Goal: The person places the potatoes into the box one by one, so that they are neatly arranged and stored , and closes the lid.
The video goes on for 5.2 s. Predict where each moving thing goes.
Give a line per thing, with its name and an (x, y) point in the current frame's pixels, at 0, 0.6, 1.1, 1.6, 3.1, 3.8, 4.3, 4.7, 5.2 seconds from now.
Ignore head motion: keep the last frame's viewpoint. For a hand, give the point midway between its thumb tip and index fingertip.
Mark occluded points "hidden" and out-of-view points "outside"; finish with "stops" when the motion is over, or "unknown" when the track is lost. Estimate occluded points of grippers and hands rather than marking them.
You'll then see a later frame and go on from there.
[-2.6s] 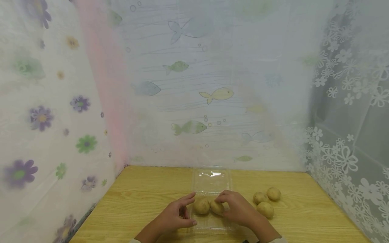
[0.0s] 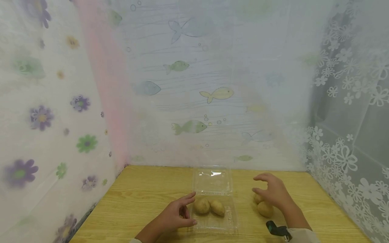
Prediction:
small yellow potato: (274, 193) (274, 193) (274, 193) (274, 193) (273, 193) (274, 191) (271, 185) (260, 180) (249, 184)
right hand: (251, 184) (261, 184) (266, 185) (267, 187) (268, 190) (270, 187) (266, 181) (255, 178) (243, 182)

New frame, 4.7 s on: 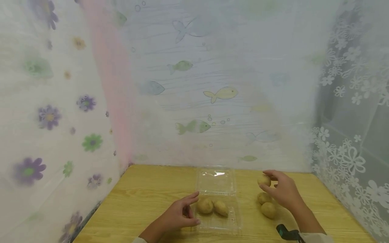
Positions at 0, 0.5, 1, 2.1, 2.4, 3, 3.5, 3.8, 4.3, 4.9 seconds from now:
small yellow potato: (264, 181) (253, 185) (243, 191) (235, 200) (234, 201) (233, 202) (232, 203) stops
right hand: (258, 178) (247, 183) (239, 191) (231, 199) (230, 199) (229, 201) (229, 202) stops

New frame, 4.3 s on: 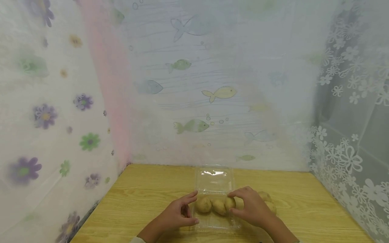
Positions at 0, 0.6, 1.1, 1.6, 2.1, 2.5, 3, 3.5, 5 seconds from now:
right hand: (227, 203) (226, 204) (226, 204) (227, 205) (227, 207) (226, 207) (230, 200) (243, 191) (257, 194)

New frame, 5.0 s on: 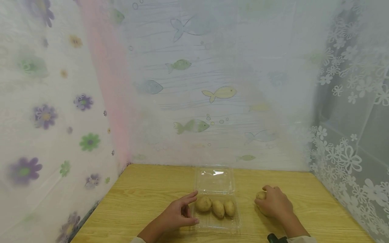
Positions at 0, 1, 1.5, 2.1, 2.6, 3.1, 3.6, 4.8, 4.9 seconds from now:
round yellow potato: (261, 196) (262, 196) (261, 196) (261, 195) (260, 193) (258, 192) (257, 190) (250, 188) (249, 188)
right hand: (257, 194) (259, 194) (258, 194) (259, 193) (256, 191) (254, 190) (252, 188) (246, 186) (245, 186)

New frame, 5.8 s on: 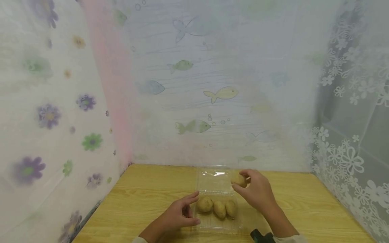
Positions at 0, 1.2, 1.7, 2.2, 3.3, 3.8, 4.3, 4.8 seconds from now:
round yellow potato: (239, 181) (223, 191) (218, 196) (213, 202) (207, 208) (205, 210) (204, 212) (203, 214)
right hand: (234, 179) (218, 191) (213, 197) (208, 202) (204, 207) (202, 209) (201, 212) (199, 214)

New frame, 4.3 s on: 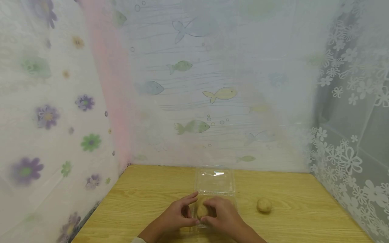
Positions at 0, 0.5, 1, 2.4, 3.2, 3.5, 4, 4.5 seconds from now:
right hand: (200, 212) (199, 214) (198, 216) (198, 218) (198, 217) (199, 217) (200, 215) (211, 204)

